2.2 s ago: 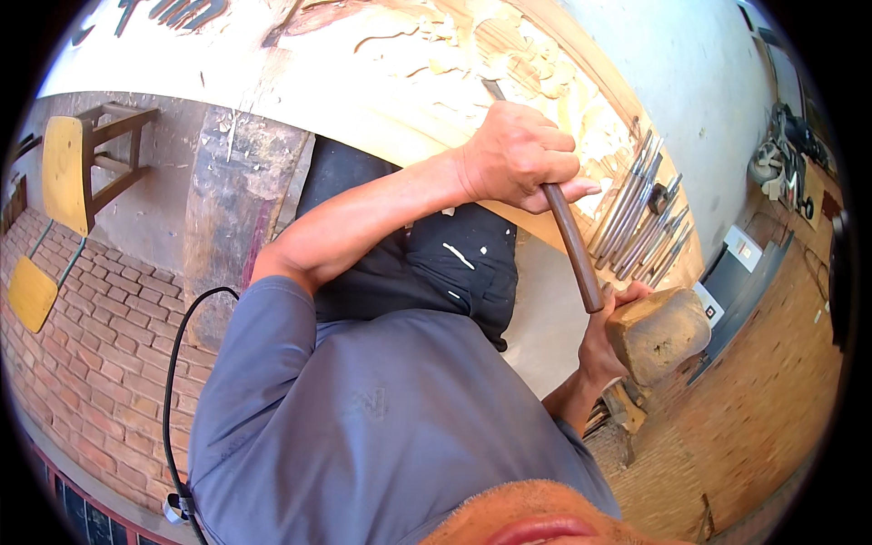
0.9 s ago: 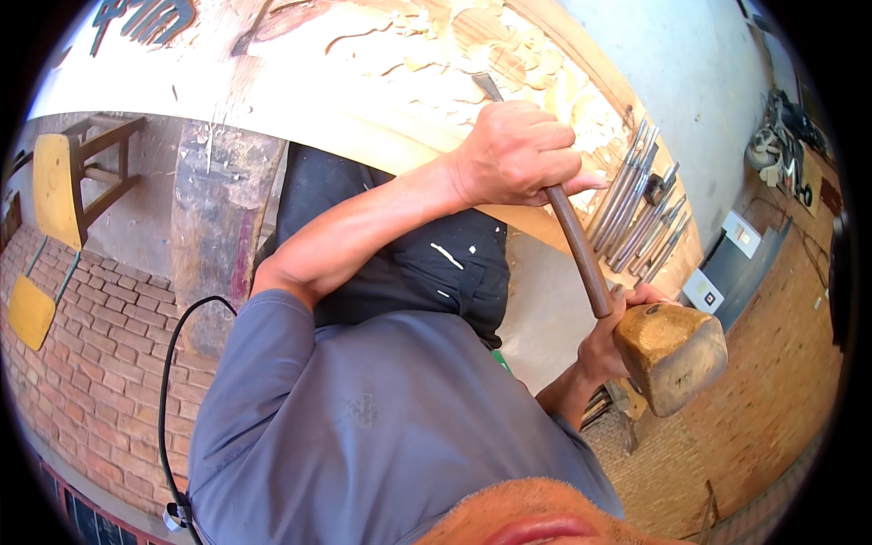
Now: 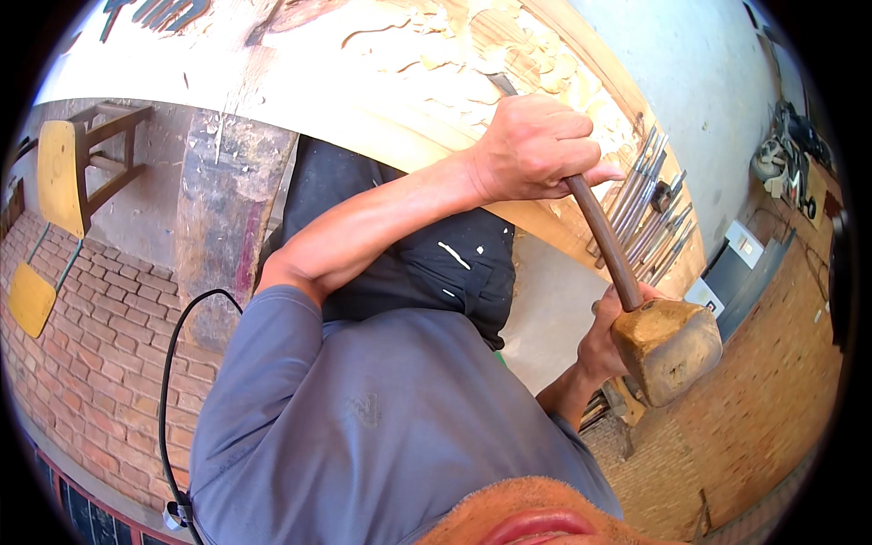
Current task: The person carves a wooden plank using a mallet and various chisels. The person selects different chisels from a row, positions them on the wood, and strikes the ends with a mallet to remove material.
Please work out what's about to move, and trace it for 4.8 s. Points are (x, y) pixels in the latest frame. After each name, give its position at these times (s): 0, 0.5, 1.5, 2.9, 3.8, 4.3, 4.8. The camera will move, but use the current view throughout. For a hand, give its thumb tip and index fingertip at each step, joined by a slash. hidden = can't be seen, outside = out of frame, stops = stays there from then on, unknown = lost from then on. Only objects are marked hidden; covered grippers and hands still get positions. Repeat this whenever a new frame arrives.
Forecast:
wooden mallet: (662, 350) (704, 401) (720, 381) (657, 311) (597, 245) (560, 217) (580, 186)
wide chisel with dark brown handle: (578, 185) (611, 156) (617, 141) (568, 174) (548, 238) (525, 233) (485, 176)
left hand: (613, 177)/(559, 159) (639, 146)/(587, 141) (642, 123)/(589, 123) (602, 155)/(544, 151) (585, 237)/(537, 217) (560, 243)/(517, 216) (465, 155)/(517, 152)
right hand: (610, 286)/(637, 291) (702, 338)/(727, 347) (706, 309)/(720, 315) (628, 287)/(655, 297) (554, 237)/(559, 246) (538, 222)/(574, 214) (564, 200)/(608, 195)

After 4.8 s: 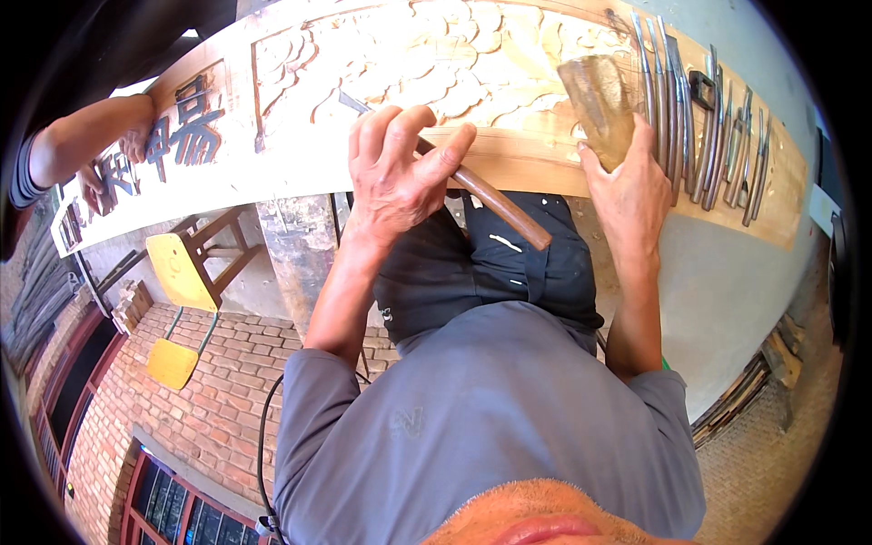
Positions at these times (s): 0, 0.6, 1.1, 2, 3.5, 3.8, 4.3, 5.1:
wooden mallet: (604, 123) (595, 125) (593, 132) (596, 150) stops
wide chisel with dark brown handle: (447, 165) (334, 124) (335, 107) (295, 107) (303, 117) stops
left hand: (444, 153)/(471, 127) (330, 120)/(357, 93) (330, 98)/(349, 81) (295, 102)/(289, 82) (450, 126)/(455, 103) (461, 123)/(461, 112) stops
right hand: (589, 145)/(634, 117) (569, 141)/(624, 119) (576, 156)/(619, 136) (644, 109)/(658, 121) (655, 121)/(661, 134) (694, 154)/(693, 154) (679, 156)/(678, 160) (720, 186)/(717, 188)

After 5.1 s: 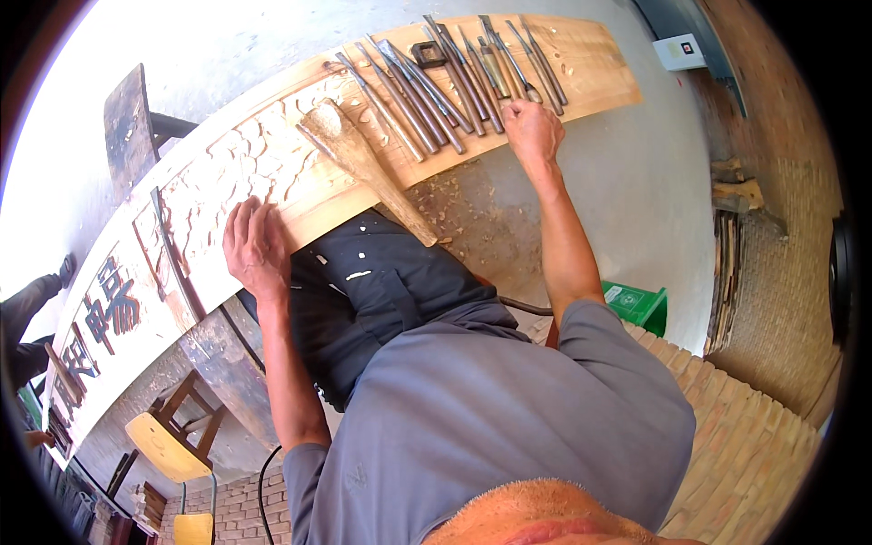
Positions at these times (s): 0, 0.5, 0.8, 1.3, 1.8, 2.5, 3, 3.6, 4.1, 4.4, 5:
wooden mallet: (364, 163) (364, 163) (364, 163) (364, 163) (364, 163) (364, 163) (364, 163) (364, 163) (364, 163) (364, 163) (358, 140)
narrow chisel with light brown handle: (480, 72) (480, 72) (480, 72) (480, 72) (480, 72) (476, 78) (504, 69) (483, 43) (365, 133) (340, 163) (319, 184)
right hand: (511, 107)/(513, 111) (550, 97)/(553, 101) (531, 96)/(543, 108) (526, 93)/(539, 103) (476, 123)/(485, 128) (475, 124)/(491, 127) (558, 107)/(562, 102) (530, 30)/(533, 27) (480, 81)/(466, 85) (431, 118)/(415, 114) (376, 185)/(387, 158)

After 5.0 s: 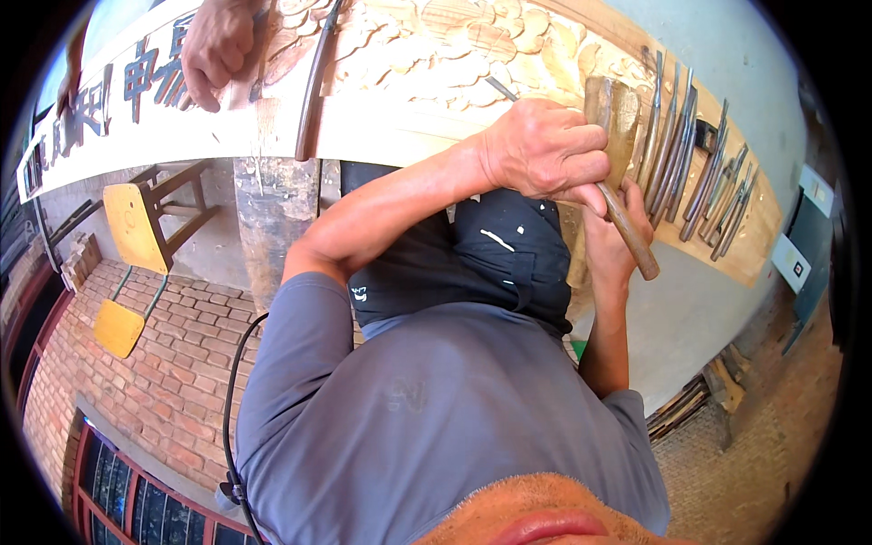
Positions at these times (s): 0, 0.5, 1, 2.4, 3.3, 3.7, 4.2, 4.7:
wooden mallet: (616, 143) (704, 232) (732, 437) (692, 231) (680, 222) (723, 250) (794, 219) (749, 226)
narrow chisel with light brown handle: (589, 174) (591, 165) (599, 132) (566, 180) (577, 175) (619, 126) (624, 105) (624, 112)
left hand: (604, 213)/(590, 164) (608, 205)/(582, 156) (626, 145)/(564, 122) (627, 191)/(552, 170) (634, 188)/(566, 173) (662, 116)/(595, 125) (658, 94)/(604, 105) (661, 95)/(605, 112)
right hand: (586, 187)/(612, 175) (661, 242)/(676, 206) (740, 413)/(783, 388) (628, 229)/(642, 231) (618, 229)/(630, 232) (669, 230)/(685, 226) (724, 215)/(733, 218) (695, 222)/(707, 224)

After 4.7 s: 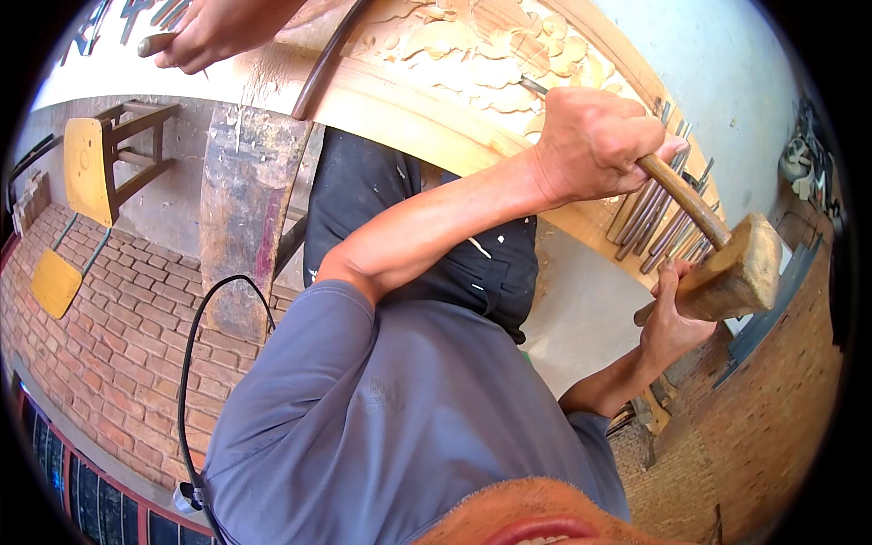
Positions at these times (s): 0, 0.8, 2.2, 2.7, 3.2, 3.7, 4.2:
wooden mallet: (722, 277) (730, 306) (728, 410) (716, 299) (736, 391) (735, 265) (733, 260)
narrow chisel with light brown handle: (635, 154) (620, 199) (626, 153) (605, 185) (632, 147) (627, 153) (620, 148)
left hand: (679, 151)/(625, 151) (672, 218)/(619, 196) (663, 153)/(618, 154) (633, 203)/(588, 181) (668, 153)/(625, 150) (671, 158)/(622, 154) (659, 159)/(606, 153)
right hand: (671, 263)/(682, 267) (687, 263)/(707, 267) (721, 336)/(739, 346) (669, 274)/(681, 279) (721, 306)/(730, 313) (671, 259)/(678, 263) (680, 269)/(700, 270)

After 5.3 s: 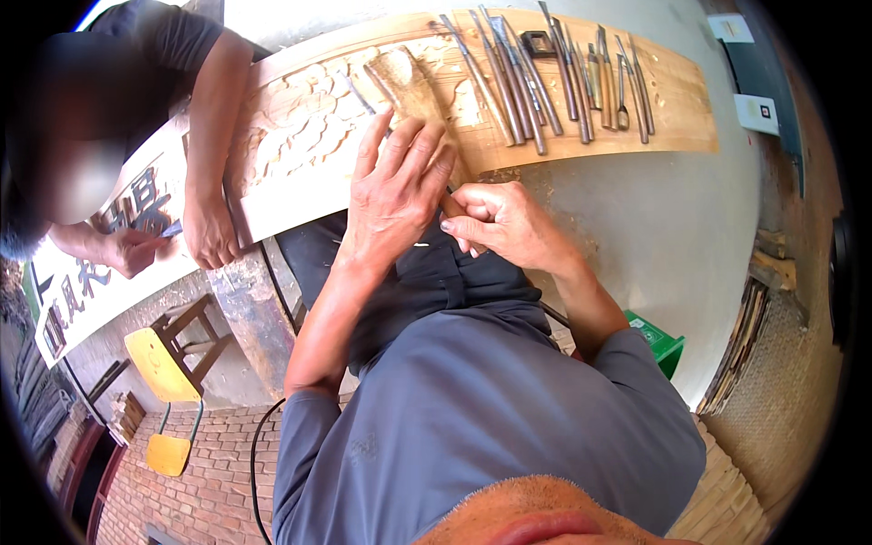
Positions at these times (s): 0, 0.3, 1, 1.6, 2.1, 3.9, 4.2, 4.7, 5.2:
narrow chisel with light brown handle: (416, 163) (556, 87) (564, 69) (562, 84) stops
long chisel with reddish-brown handle: (523, 93) (523, 93) (523, 93) (523, 93) (523, 93) (523, 93) (510, 74) (511, 86) (440, 163)
left hand: (433, 179)/(447, 147) (414, 138)/(431, 105) (390, 144)/(392, 121) (392, 144)/(398, 130) (395, 145)/(401, 133) (401, 160)/(409, 131) (404, 158)/(408, 132) (406, 147)/(399, 114) (418, 142)/(425, 119)
right hand: (449, 218)/(456, 225) (550, 138)/(558, 155) (555, 113)/(572, 121) (568, 97)/(580, 102) (575, 110)/(585, 115) (521, 109)/(530, 110) (522, 107)/(531, 111) (522, 125)/(528, 124) (459, 199)/(459, 170)

